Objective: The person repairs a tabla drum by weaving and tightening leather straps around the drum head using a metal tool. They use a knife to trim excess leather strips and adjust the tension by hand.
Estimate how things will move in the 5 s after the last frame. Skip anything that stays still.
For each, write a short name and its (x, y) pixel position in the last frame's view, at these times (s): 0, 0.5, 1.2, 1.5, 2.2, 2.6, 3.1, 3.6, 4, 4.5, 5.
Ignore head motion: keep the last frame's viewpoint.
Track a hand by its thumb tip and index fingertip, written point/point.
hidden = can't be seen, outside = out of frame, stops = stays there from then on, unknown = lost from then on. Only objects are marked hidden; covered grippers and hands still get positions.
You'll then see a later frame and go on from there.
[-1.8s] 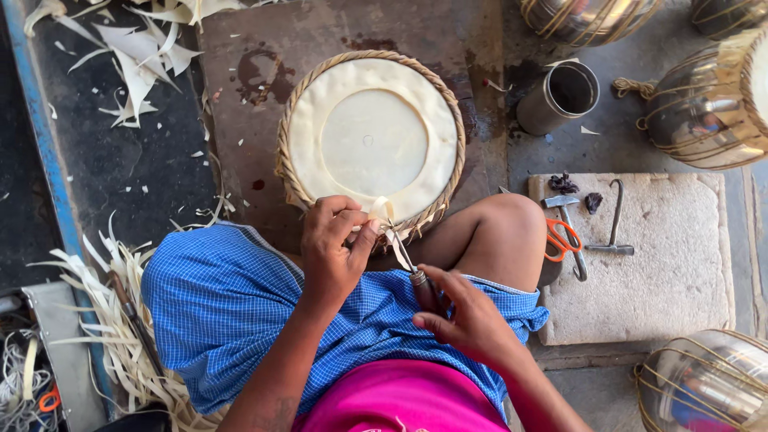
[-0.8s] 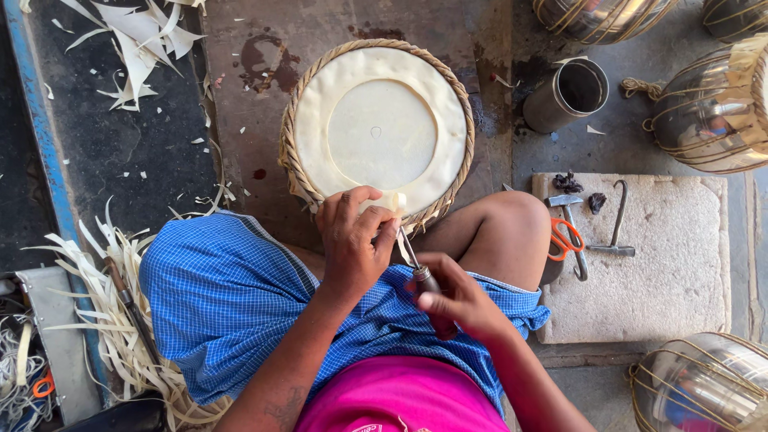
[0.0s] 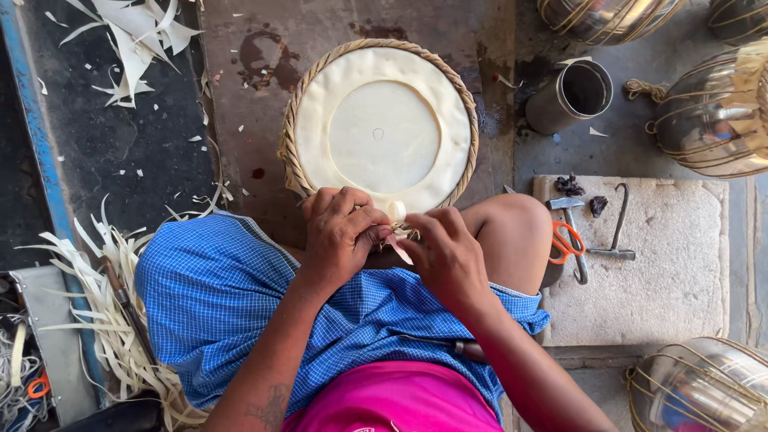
tabla drum with cream head and braided rim: (379, 134) (379, 135) (380, 136) (379, 137) (381, 135) (369, 119) (346, 134) (331, 128) (334, 126) (324, 122) (326, 126)
wooden-handled metal awl: (462, 349) (462, 349) (462, 349) (462, 349) (462, 349) (463, 343) (498, 300) (410, 174) (414, 170) (404, 159) (380, 169)
pale leather lacing strip: (400, 244) (417, 243) (435, 257) (402, 251) (414, 255) (385, 110) (308, 42) (310, 31) (310, 31) (310, 31) (300, 48)
left hand: (392, 231)/(385, 223) (388, 231)/(384, 213) (389, 238)/(388, 214) (388, 252)/(395, 225) (393, 228)/(398, 216) (389, 172)/(371, 174) (350, 73)/(328, 77) (374, 125)/(331, 86) (390, 122)/(347, 91) (371, 107)/(327, 92) (343, 106)/(335, 100)
right hand: (409, 243)/(415, 223) (478, 243)/(474, 227) (494, 227)/(461, 232) (411, 251)/(402, 255) (423, 250)/(408, 264) (463, 339)/(462, 325) (485, 304)/(477, 278) (415, 196)/(424, 151) (422, 196)/(430, 156) (410, 177)/(410, 145) (390, 202)/(402, 160)

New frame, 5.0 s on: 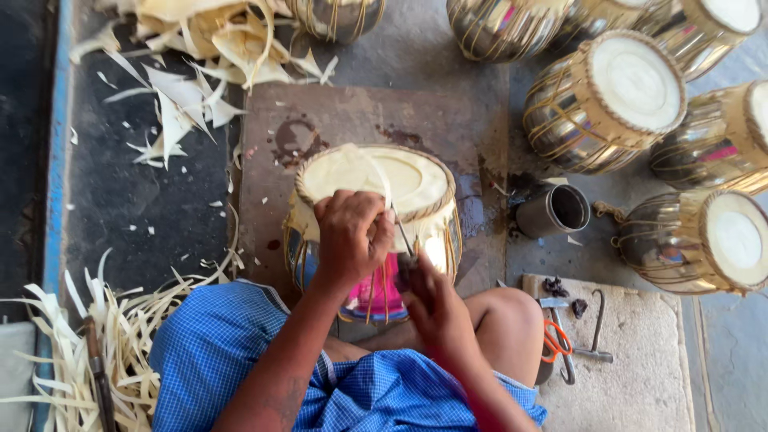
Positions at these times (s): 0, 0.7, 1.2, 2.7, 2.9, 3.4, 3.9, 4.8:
tabla drum with cream head and braided rim: (374, 228) (400, 268) (414, 269) (408, 263) (407, 261) (411, 258) (403, 238) (410, 248)
wooden-handled metal awl: (408, 266) (445, 377) (460, 370) (455, 368) (456, 369) (443, 353) (452, 387) outside
pale leather lacing strip: (374, 170) (478, 384) (508, 354) (421, 278) (420, 278) (429, 268) (410, 186) (428, 275)
left hand: (393, 214)/(386, 207) (436, 322)/(438, 311) (435, 287)/(431, 278) (440, 309)/(433, 300) (439, 309)/(433, 303) (446, 310)/(440, 296) (430, 213)/(428, 183) (429, 273)/(433, 258)
right hand: (410, 296)/(424, 258) (441, 314)/(426, 324) (519, 375)/(514, 378) (450, 306)/(453, 283) (441, 306)/(447, 281) (419, 360)/(454, 322) (433, 333)/(432, 301) (447, 317)/(459, 319)

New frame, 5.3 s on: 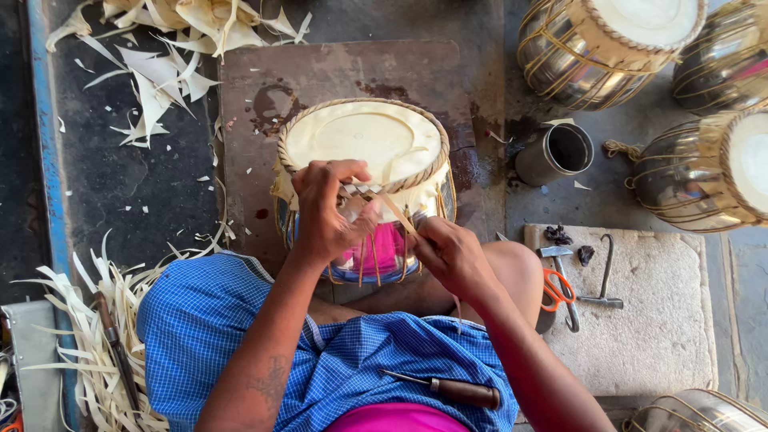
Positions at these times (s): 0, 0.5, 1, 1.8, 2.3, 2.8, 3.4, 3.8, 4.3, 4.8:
tabla drum with cream head and braided rim: (365, 190) (371, 186) (369, 200) (367, 205) (359, 181) (354, 176) (352, 172) (366, 178) (380, 200) (388, 220)
wooden-handled metal awl: (454, 390) (454, 390) (448, 371) (455, 252) (438, 247) (426, 231) (414, 225) (415, 227) (413, 255) (434, 337)
pale leather lacing strip: (400, 216) (397, 220) (429, 258) (435, 217) (435, 217) (435, 217) (435, 217) (435, 217) (463, 267) (416, 281)
left hand: (386, 203)/(371, 164) (395, 187)/(386, 161) (403, 157)/(383, 165) (424, 181)/(398, 147) (412, 184)/(384, 159) (407, 176)/(374, 156) (392, 164)/(362, 150) (398, 171)/(382, 167) (417, 202)/(402, 193) (402, 255)/(409, 253)
right hand: (414, 239)/(426, 241) (394, 238)/(409, 242) (435, 362)/(434, 350) (452, 263)/(462, 223) (441, 266)/(449, 225) (424, 243)/(434, 208) (416, 237)/(416, 211) (427, 239)/(415, 200) (401, 287)/(423, 240) (423, 275)/(414, 271)

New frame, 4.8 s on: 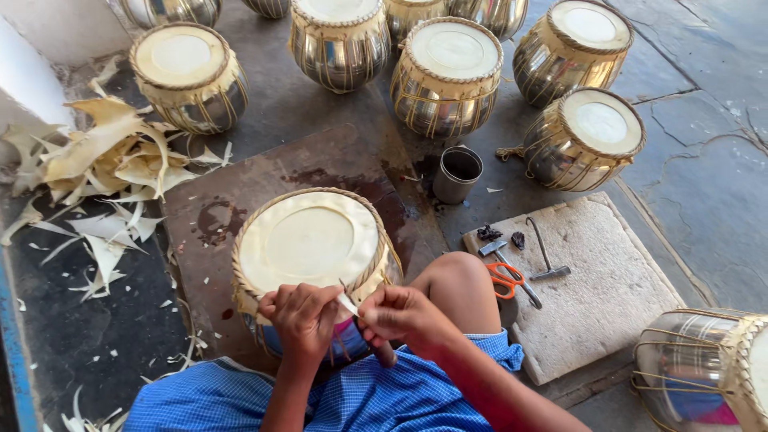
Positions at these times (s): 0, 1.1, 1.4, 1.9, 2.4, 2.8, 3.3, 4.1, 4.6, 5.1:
wooden-handled metal awl: (379, 344) (369, 336) (371, 336) (374, 336) (374, 335) (372, 336) (374, 311) (436, 409) (436, 409) hidden
pale leather lacing strip: (349, 304) (365, 297) (364, 297) (358, 290) (348, 286) (358, 290) (396, 289) (375, 290) (362, 293) (365, 298)
left hand: (339, 292)/(342, 286) (352, 292)/(342, 292) (356, 290)/(345, 292) (359, 290)/(348, 293) (355, 287)/(345, 296) (359, 290)/(346, 295) (349, 260)/(335, 250) (347, 285)/(344, 278) (355, 295)/(352, 280) (357, 294)/(351, 288)
right hand: (367, 304)/(361, 305) (381, 276)/(369, 257) (377, 281)/(369, 268) (369, 287)/(360, 275) (362, 288)/(356, 274) (368, 283)/(372, 274) (368, 331)/(370, 285) (397, 322)/(398, 307) (383, 310)/(395, 301) (373, 306)/(386, 307)

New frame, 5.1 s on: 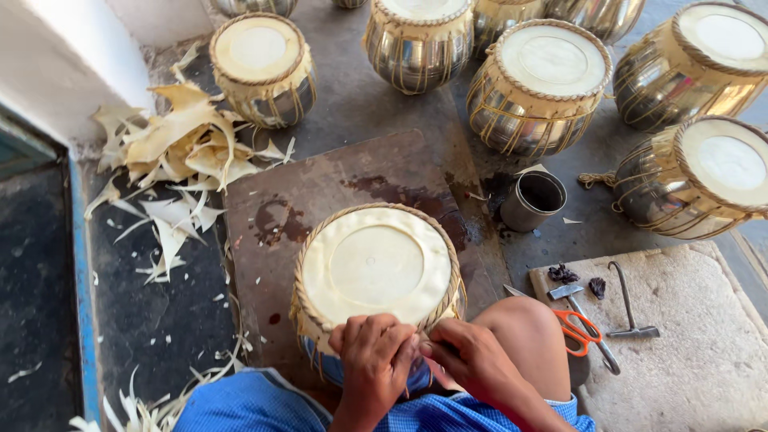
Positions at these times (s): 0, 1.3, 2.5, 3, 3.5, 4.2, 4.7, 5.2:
tabla drum with cream head and braided rim: (378, 286) (375, 291) (394, 288) (397, 292) (398, 283) (379, 276) stops
wooden-handled metal awl: hidden (707, 351) hidden (466, 286) (377, 305) stops
pale leather lacing strip: (424, 340) (445, 378) (445, 378) (445, 378) (445, 378) (445, 378) (413, 387) (400, 393)
left hand: (417, 339)/(412, 331) (412, 371)/(398, 370) (435, 389)/(424, 375) (422, 376)/(412, 357) (403, 355)/(394, 332) (370, 315)/(367, 294) (407, 375)/(411, 375) (399, 353)/(397, 364)
right hand: (430, 347)/(443, 350) (680, 317)/(679, 292) (674, 192)/(647, 200) (542, 237)/(492, 236) (386, 288)/(396, 297) (388, 240)/(379, 244) (421, 428)/(424, 418) (407, 428)/(409, 424)

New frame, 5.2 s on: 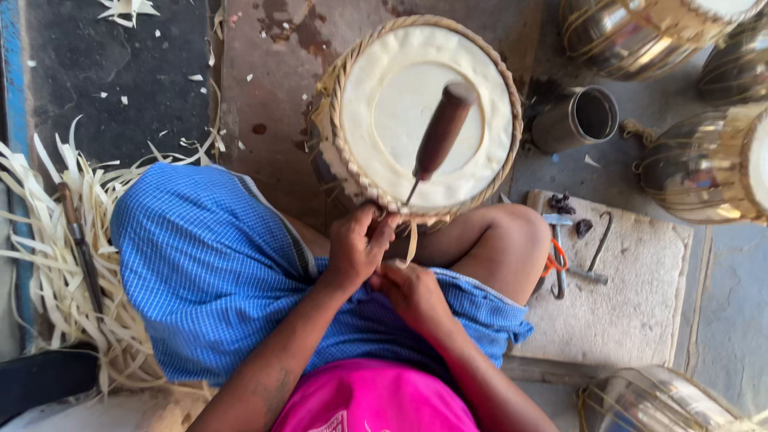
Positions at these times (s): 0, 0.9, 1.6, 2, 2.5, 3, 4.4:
wooden-handled metal awl: (438, 142) (438, 142) (416, 127) (412, 127) (425, 138) (458, 118) (401, 334)
pale leather lacing strip: (386, 246) (358, 243) (363, 240) (362, 243) (366, 240) (382, 231) (441, 217)
left hand: (403, 209)/(394, 219) (395, 255)/(403, 239) (376, 211)/(378, 201) (386, 217)/(379, 208) (381, 213)/(366, 208) (396, 213)/(392, 198) (405, 224)/(399, 206)
right hand: (374, 278)/(375, 276) (394, 264)/(394, 251) (402, 73)/(412, 51) (399, 77)/(405, 51) (422, 84)/(424, 58) (517, 55)/(510, 29) (415, 213)/(414, 208)

